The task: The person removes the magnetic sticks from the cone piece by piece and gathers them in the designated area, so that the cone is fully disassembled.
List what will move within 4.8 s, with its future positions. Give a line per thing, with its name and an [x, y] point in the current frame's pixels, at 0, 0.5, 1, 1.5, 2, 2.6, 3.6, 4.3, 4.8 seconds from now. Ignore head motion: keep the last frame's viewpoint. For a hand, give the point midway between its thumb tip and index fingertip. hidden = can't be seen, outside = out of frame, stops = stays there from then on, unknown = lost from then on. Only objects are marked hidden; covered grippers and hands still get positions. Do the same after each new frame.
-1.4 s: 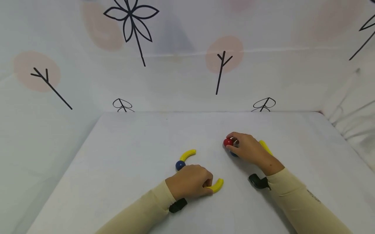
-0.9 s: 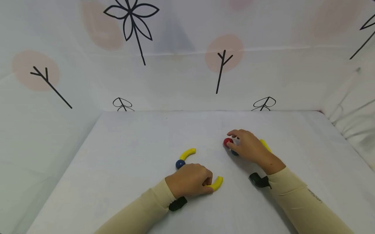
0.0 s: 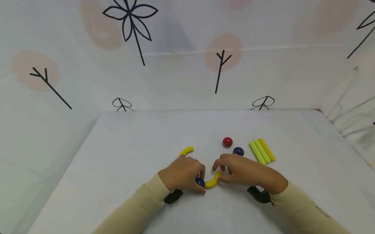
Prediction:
curved yellow stick: [213, 182] [212, 179] [218, 176] stops
curved yellow stick: [186, 151] [186, 151] [186, 151] [186, 151] [186, 151] [186, 151] [197, 156] [204, 148] [212, 153]
dark blue ball: hidden hidden hidden hidden hidden [178, 158] [186, 159] stops
dark blue ball: [200, 183] [199, 179] [197, 179] [196, 178] [196, 178] [195, 180] [181, 186] stops
left hand: [208, 188] [207, 184] [205, 184] [204, 183] [204, 181] [184, 161] [193, 161] stops
right hand: [221, 177] [218, 184] [223, 180] [225, 178] [226, 179] [213, 152] [203, 158] [210, 151] [217, 156]

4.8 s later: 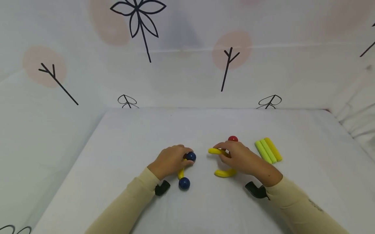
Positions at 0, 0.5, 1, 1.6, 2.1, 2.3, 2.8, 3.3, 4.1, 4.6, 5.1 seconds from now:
curved yellow stick: [218, 151] [219, 161] [222, 166] [224, 168] hidden hidden hidden [225, 169] stops
curved yellow stick: [181, 172] [181, 172] [181, 172] [182, 168] [184, 167] [187, 167] [187, 167] [187, 167] [187, 167] stops
dark blue ball: [191, 157] [191, 156] [191, 155] [194, 155] [199, 157] [203, 158] [203, 157] [229, 125] [245, 138] [245, 139] [255, 144]
left hand: [198, 159] [198, 159] [198, 159] [198, 158] [192, 165] [195, 165] stops
right hand: [222, 155] [225, 164] [228, 169] [226, 165] [206, 155] [204, 160] [204, 160] [231, 131] [247, 141] [248, 140] [238, 138]

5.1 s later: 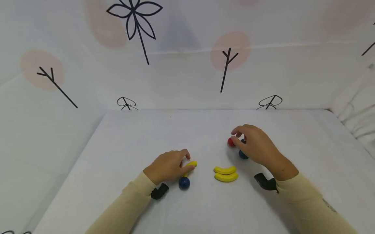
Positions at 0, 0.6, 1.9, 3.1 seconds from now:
curved yellow stick: [189, 168] [199, 174] [207, 164] [227, 192]
dark blue ball: [184, 183] [185, 181] [185, 171] [218, 138]
left hand: [196, 166] [195, 180] [196, 175] [228, 140]
right hand: [238, 139] [215, 164] [215, 169] [234, 198]

